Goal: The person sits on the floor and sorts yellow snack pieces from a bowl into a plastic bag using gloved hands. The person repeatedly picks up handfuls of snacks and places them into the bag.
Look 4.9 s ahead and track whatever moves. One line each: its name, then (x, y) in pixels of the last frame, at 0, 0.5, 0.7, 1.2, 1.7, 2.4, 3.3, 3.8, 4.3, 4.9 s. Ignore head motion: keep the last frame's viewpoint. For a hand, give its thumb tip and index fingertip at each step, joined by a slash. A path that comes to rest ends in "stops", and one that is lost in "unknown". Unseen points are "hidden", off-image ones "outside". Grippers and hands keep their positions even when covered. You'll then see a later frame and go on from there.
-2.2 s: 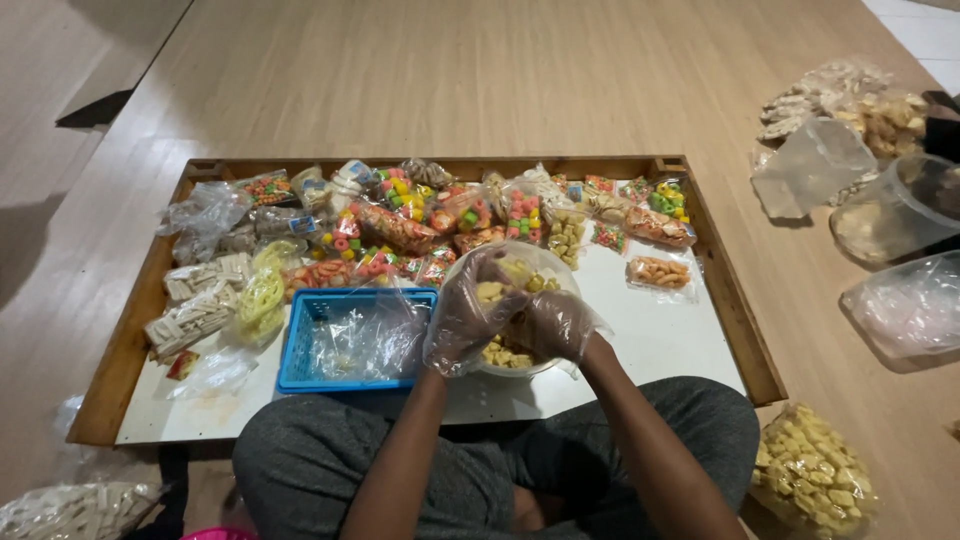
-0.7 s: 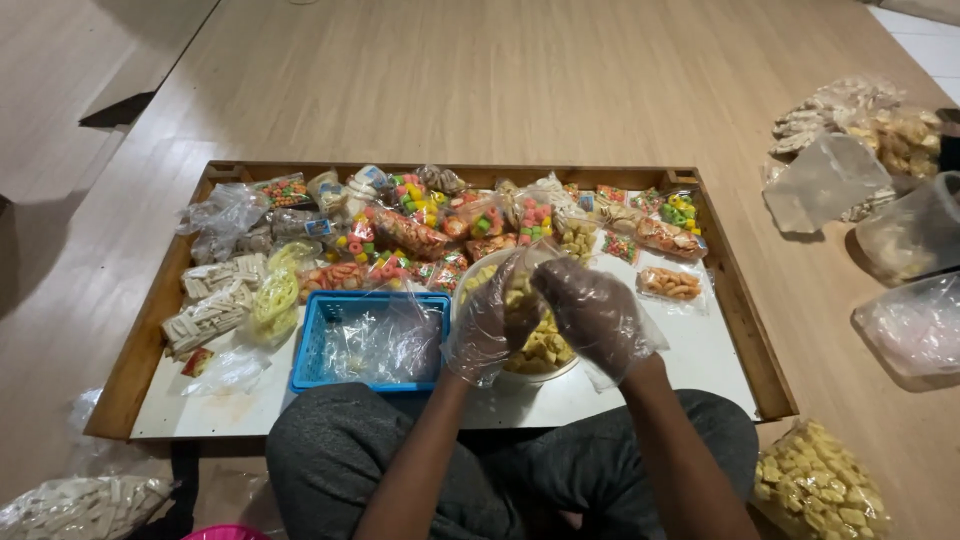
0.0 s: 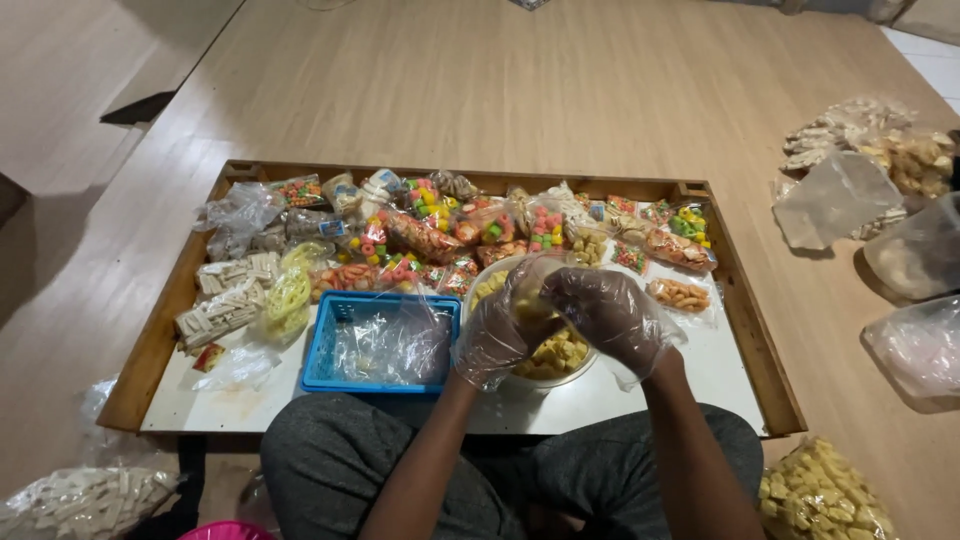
left hand: (574, 326)/(548, 270) (561, 317)/(544, 269) (543, 313)/(541, 288) (555, 318)/(549, 295) (552, 325)/(533, 270) (552, 308)/(529, 263) (545, 298)/(535, 273) stops
right hand: (557, 299)/(549, 288) (558, 300)/(552, 288) (549, 304)/(544, 294) (563, 294)/(551, 282) (562, 290)/(559, 277) (570, 279)/(567, 268) (509, 334)/(534, 342) (540, 325)/(558, 317) (529, 341)/(542, 335) (551, 288)/(556, 267)

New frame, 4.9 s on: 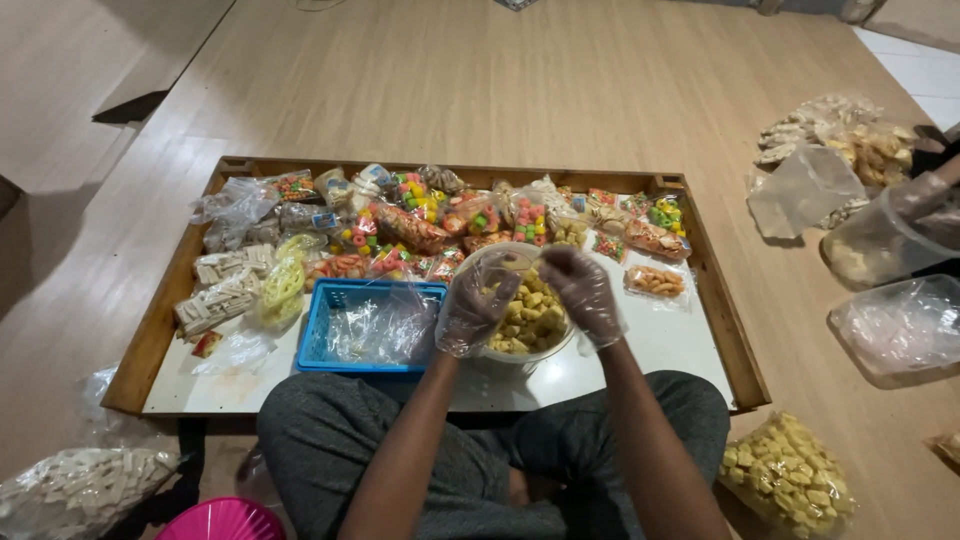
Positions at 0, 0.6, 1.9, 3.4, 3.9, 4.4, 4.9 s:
left hand: (520, 274)/(515, 257) (528, 286)/(505, 241) (522, 274)/(508, 248) (531, 293)/(507, 232) (541, 290)/(514, 236) (536, 294)/(500, 248) (534, 295)/(513, 262)
right hand: (531, 270)/(536, 251) (515, 286)/(509, 275) (530, 293)/(528, 284) (511, 282)/(504, 279) (530, 281)/(528, 279) (532, 268)/(526, 263) (542, 269)/(540, 268)

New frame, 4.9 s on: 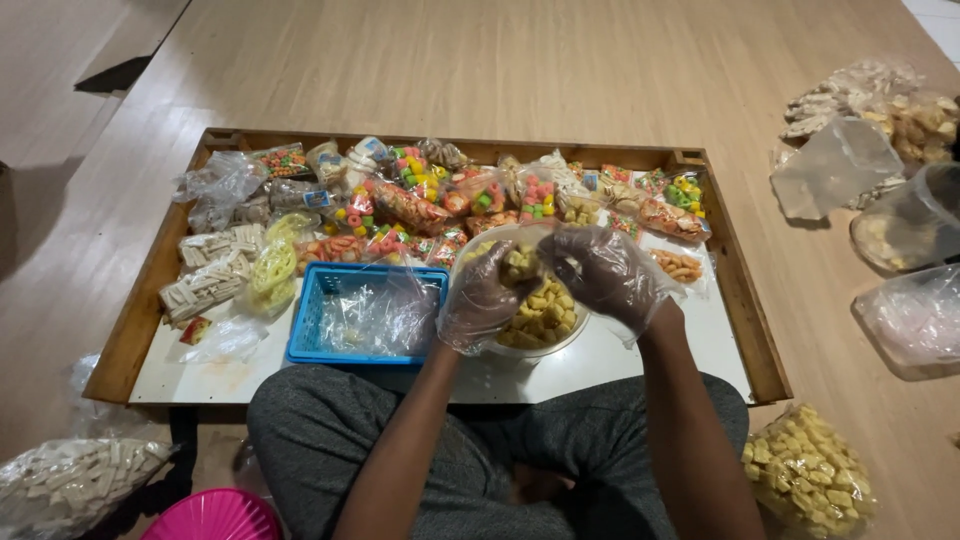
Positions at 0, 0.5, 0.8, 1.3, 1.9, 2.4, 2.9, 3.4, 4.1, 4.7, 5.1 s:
left hand: (542, 287)/(519, 250) (532, 288)/(521, 255) (541, 279)/(521, 246) (537, 280)/(525, 244) (525, 275)/(524, 253) (540, 273)/(520, 223) (540, 279)/(516, 219) (538, 274)/(513, 233) (543, 274)/(523, 238) (546, 266)/(522, 244) (532, 270)/(520, 245)
right hand: (552, 261)/(549, 259) (554, 259)/(556, 259) (545, 267)/(544, 257) (545, 265)/(545, 255) (540, 266)/(540, 261) (523, 264)/(520, 257) (532, 260)/(520, 243) (579, 225)/(572, 215) (512, 319)/(534, 304) (520, 317)/(536, 312) (527, 321)/(535, 315)

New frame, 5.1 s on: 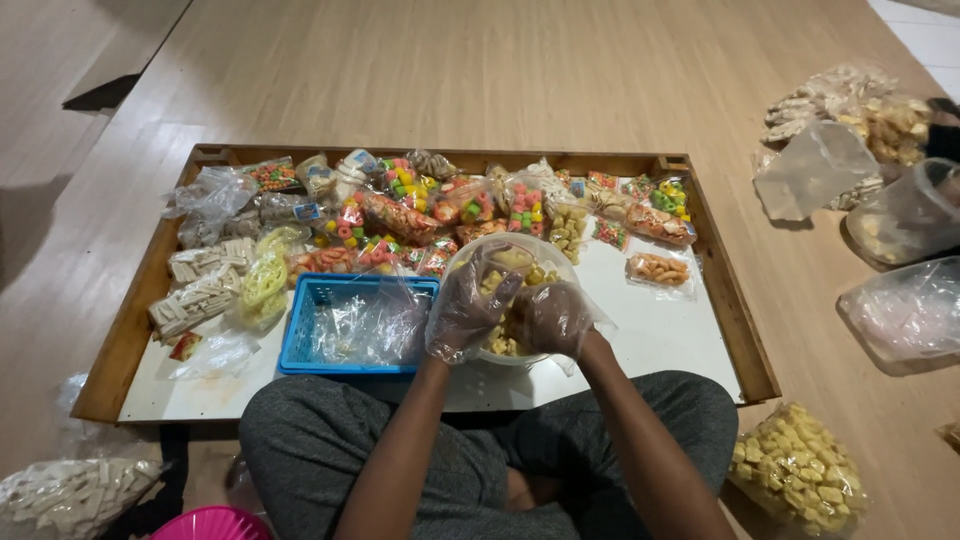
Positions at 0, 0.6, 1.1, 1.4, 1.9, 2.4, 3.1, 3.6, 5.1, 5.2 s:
left hand: (519, 275)/(507, 251) (532, 283)/(508, 243) (524, 280)/(508, 249) (531, 283)/(508, 229) (516, 276)/(496, 239) (522, 269)/(504, 238) (518, 278)/(497, 249) (518, 271)/(500, 245) (533, 307)/(504, 265) (536, 302)/(508, 263)
right hand: (518, 326)/(526, 321) (549, 237)/(548, 219) (500, 284)/(499, 280) (511, 278)/(509, 262) (557, 229)/(551, 215) (511, 301)/(523, 296) (506, 311)/(517, 312) (526, 247)/(535, 237) (533, 272)/(534, 268) (532, 271)/(533, 269)

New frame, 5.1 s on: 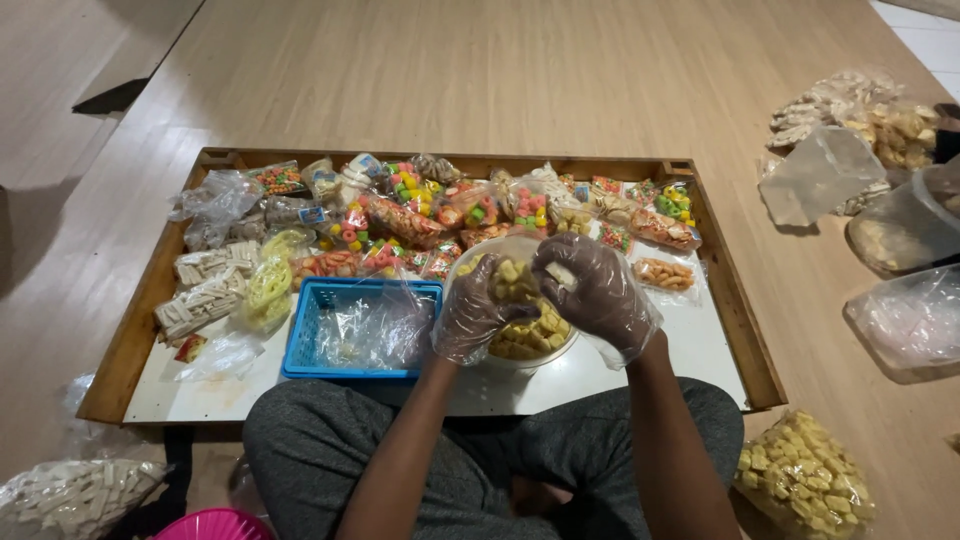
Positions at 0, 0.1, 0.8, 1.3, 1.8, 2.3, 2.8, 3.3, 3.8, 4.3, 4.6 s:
left hand: (536, 312)/(507, 269) (539, 306)/(511, 267) (520, 285)/(497, 240) (511, 278)/(489, 242) (520, 281)/(492, 245) (529, 288)/(500, 251) (531, 297)/(508, 252) (539, 288)/(505, 226) (532, 291)/(511, 257) (526, 287)/(512, 258) (533, 286)/(510, 243)
right hand: (536, 276)/(537, 273) (534, 275)/(536, 273) (539, 246)/(531, 227) (518, 348)/(517, 342) (512, 345)/(509, 337) (545, 263)/(540, 244) (515, 282)/(506, 269) (523, 269)/(520, 263) (515, 268)/(512, 268) (517, 274)/(506, 267) (512, 271)/(505, 255)

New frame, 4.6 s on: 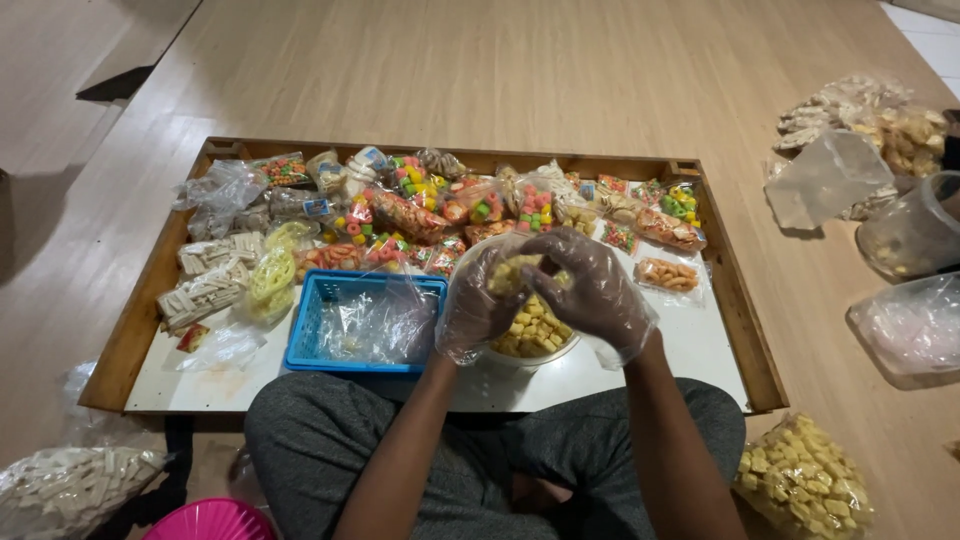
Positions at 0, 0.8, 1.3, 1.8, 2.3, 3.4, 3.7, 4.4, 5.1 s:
right hand: (523, 269)/(515, 252) (545, 252)/(536, 243) (555, 321)/(563, 311) (547, 287)/(538, 276) (535, 256)/(533, 239) (536, 270)/(536, 264) (536, 273)/(541, 270) (524, 264)/(516, 249) (515, 311)/(522, 308)

